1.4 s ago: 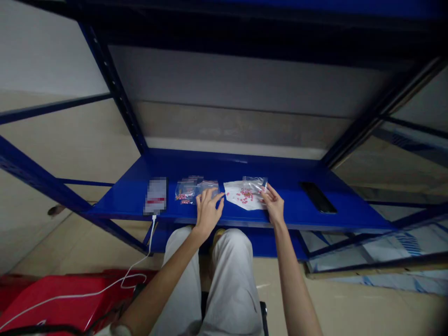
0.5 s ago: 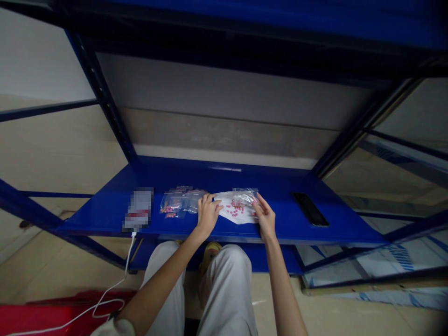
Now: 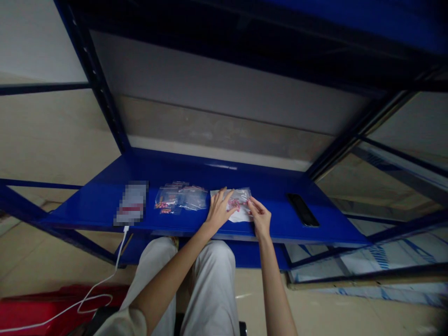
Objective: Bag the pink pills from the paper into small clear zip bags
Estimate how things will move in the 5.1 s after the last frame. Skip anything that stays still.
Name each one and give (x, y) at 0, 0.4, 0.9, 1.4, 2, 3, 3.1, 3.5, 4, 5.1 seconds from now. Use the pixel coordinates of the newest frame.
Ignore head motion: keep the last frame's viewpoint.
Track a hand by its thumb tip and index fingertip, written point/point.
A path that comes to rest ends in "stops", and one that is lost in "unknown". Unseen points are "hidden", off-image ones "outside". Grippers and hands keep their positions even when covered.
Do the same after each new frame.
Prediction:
left hand: (238, 208)/(234, 190) (233, 205)/(233, 191) (197, 210)/(198, 197) (173, 218)/(167, 203) (165, 219)/(161, 200) (210, 198)/(212, 193) (209, 200)/(210, 199) (214, 198)/(214, 198) (221, 200)/(222, 197) (252, 191)/(250, 191)

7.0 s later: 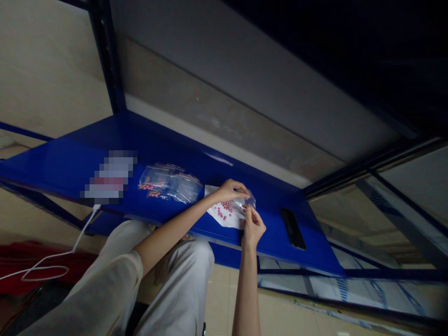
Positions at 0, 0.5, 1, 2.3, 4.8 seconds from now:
small clear zip bag: (244, 203) (247, 203) (246, 201) (165, 294) outside
left hand: (250, 198)/(250, 196) (249, 201)/(249, 200) (249, 200)/(249, 199) (155, 295)/(158, 309) unknown
right hand: (247, 208)/(248, 205) (250, 208)/(250, 205) (240, 207)/(241, 205) (174, 305)/(174, 289) outside

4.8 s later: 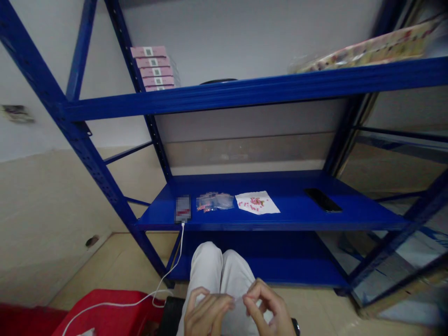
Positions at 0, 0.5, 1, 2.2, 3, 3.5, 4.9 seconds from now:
small clear zip bag: (239, 310) (243, 317) (247, 324) (220, 201) hidden hidden hidden
small clear zip bag: hidden hidden hidden hidden hidden (255, 219) (215, 226)

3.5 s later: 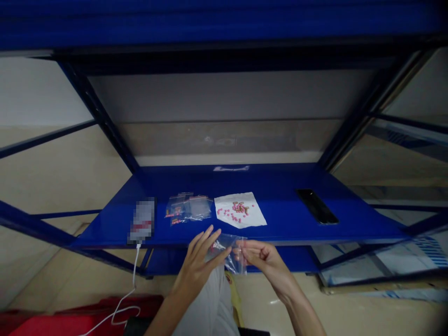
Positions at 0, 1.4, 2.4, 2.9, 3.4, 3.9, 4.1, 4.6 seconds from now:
small clear zip bag: (232, 254) (170, 269) (182, 273) (189, 283) (187, 276) (216, 243) (234, 214) (248, 205)
left hand: (215, 255)/(230, 248) (171, 275)/(172, 288) (178, 278)/(176, 295) (184, 289)/(182, 298) (168, 288)/(162, 291) (207, 234)/(199, 240) (217, 215)/(213, 220) (239, 213)/(237, 213)
right hand: (243, 251)/(236, 243) (166, 287)/(174, 274) (190, 275)/(190, 268) (196, 282)/(195, 265) (201, 284)/(201, 266) (221, 237)/(219, 234) (248, 217)/(250, 212) (257, 205)/(261, 200)

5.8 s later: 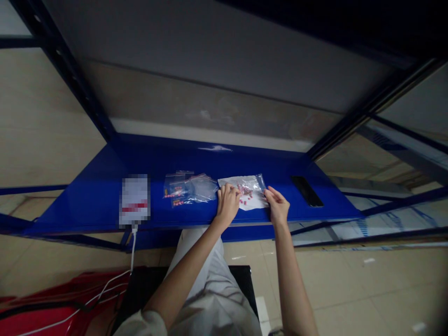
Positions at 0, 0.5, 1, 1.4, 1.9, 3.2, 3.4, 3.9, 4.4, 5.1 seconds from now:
small clear zip bag: (253, 185) (255, 185) (253, 183) (267, 184) (265, 183) (247, 179) (250, 179) (258, 178) (262, 186) (253, 194)
left hand: (241, 195)/(240, 194) (243, 194)/(241, 195) (243, 194)/(242, 194) (246, 196)/(244, 196) (247, 195)/(243, 196) (243, 192)/(240, 190) (244, 193)/(240, 191) (245, 192)/(240, 185) (246, 194)/(245, 191) (244, 197)/(244, 196)
right hand: (265, 192)/(268, 187) (267, 191)/(271, 186) (256, 193)/(262, 183) (263, 191)/(263, 188) (263, 191)/(262, 187) (253, 192)/(255, 183) (257, 189)/(253, 187) (254, 188)/(254, 185) (258, 188)/(258, 185) (250, 190)/(253, 188)

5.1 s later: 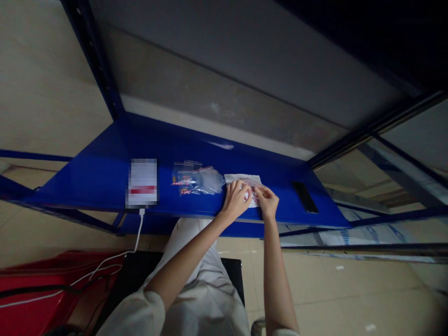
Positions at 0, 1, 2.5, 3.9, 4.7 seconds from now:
small clear zip bag: (258, 192) (272, 175) (256, 232) (248, 238) (237, 234)
left hand: (250, 194)/(250, 193) (257, 204)/(258, 197) (243, 219)/(246, 222) (236, 226)/(239, 225) (227, 227)/(226, 228)
right hand: (256, 188)/(257, 187) (270, 186)/(267, 185) (257, 214)/(254, 215) (251, 228)/(252, 236) (240, 223)/(240, 228)

